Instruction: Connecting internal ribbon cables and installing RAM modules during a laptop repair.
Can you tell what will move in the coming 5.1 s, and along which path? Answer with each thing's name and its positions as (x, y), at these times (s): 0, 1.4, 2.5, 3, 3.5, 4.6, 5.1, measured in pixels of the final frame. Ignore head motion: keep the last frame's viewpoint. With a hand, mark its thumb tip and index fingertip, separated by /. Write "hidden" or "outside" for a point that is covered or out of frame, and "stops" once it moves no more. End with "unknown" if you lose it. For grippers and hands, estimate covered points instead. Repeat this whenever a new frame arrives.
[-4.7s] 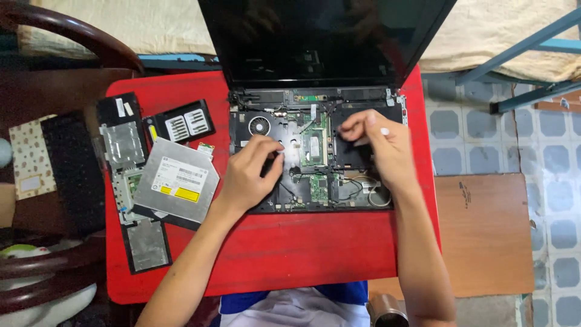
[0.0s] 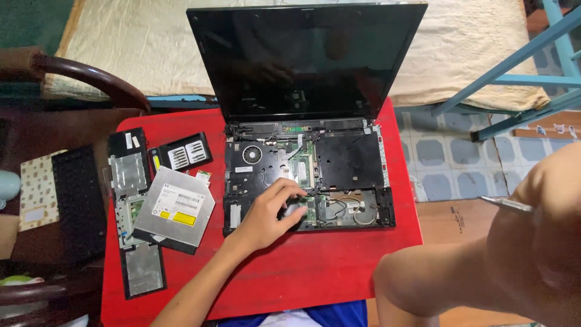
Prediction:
silver precision screwdriver: (508, 204) (393, 143) hidden hidden hidden hidden hidden
left hand: (306, 208)/(308, 196) (268, 176)/(267, 168) (232, 156)/(232, 150) (241, 161)/(245, 157) (251, 167)/(256, 164) (261, 172)/(266, 169) (257, 172)/(265, 162)
right hand: (546, 231)/outside (362, 140)/(376, 167) (273, 188)/(274, 180) (272, 186)/(270, 180) (273, 186)/(269, 181) (275, 188)/(272, 184) (269, 187)/(266, 185)

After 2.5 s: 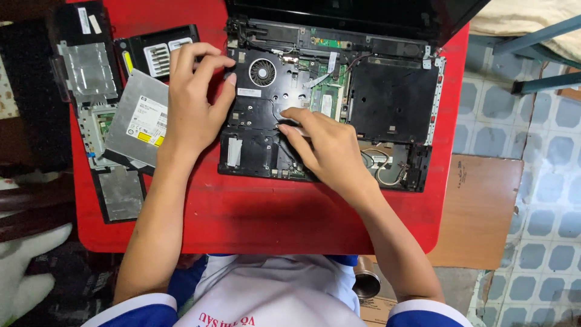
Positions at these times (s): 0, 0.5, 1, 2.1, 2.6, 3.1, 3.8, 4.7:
left hand: (231, 73)/(232, 63) (245, 84)/(250, 78) (258, 94)/(265, 90) (270, 103)/(278, 99) (264, 101)/(277, 89) (206, 73)/(216, 72) (219, 81)/(233, 80) (233, 88)/(242, 87)
right hand: (284, 129)/(286, 116) (283, 125)/(280, 116) (284, 126)/(279, 117) (286, 127)/(282, 120) (279, 126)/(274, 120) (281, 125)/(273, 120) (277, 125)/(278, 118) (279, 127)/(272, 123)

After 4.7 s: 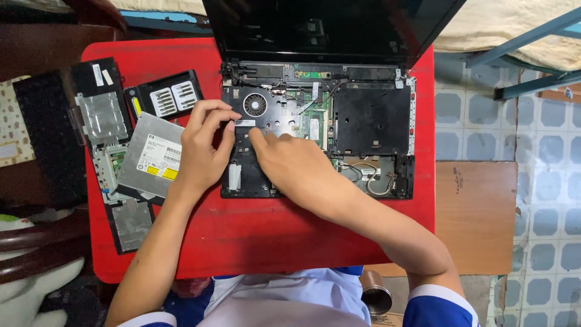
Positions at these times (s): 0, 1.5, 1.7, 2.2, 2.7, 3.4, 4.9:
right hand: (273, 150)/(267, 147) (271, 153)/(270, 146) (276, 152)/(274, 150) (280, 156)/(272, 150) (282, 158)/(272, 148) (284, 152)/(279, 149) (281, 153)/(279, 150)

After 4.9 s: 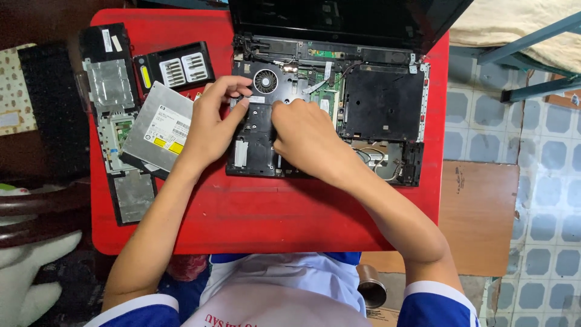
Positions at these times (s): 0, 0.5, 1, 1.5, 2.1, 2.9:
left hand: (247, 102)/(251, 85) (242, 98)/(249, 83) (237, 94)/(246, 84) (232, 92)/(229, 65) (234, 92)/(233, 69) (234, 93)/(240, 81)

